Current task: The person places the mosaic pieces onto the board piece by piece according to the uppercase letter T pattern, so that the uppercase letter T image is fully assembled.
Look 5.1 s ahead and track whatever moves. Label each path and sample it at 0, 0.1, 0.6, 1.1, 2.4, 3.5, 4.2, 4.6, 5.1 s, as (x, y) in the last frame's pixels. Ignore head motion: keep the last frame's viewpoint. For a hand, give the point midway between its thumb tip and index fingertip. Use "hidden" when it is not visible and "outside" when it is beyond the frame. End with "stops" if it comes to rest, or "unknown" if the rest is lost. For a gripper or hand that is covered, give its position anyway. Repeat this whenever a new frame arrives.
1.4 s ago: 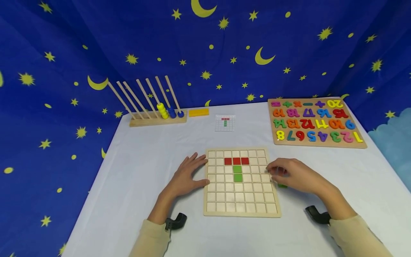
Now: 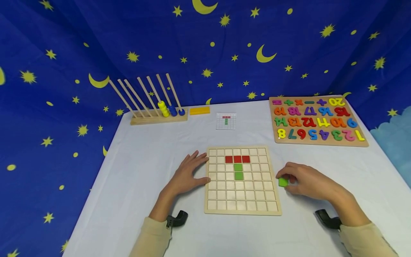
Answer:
green square mosaic tile: (283, 182) (282, 181) (279, 179) (275, 179) (265, 180) (255, 181) (250, 181) (245, 181) (240, 185)
right hand: (279, 184) (279, 184) (275, 182) (272, 182) (261, 183) (252, 183) (247, 182) (242, 183) (237, 187)

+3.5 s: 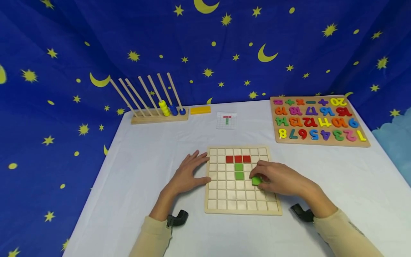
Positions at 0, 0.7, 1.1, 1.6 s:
green square mosaic tile: (256, 181) (251, 181) (246, 181) (241, 184)
right hand: (253, 183) (247, 182) (243, 183) (238, 187)

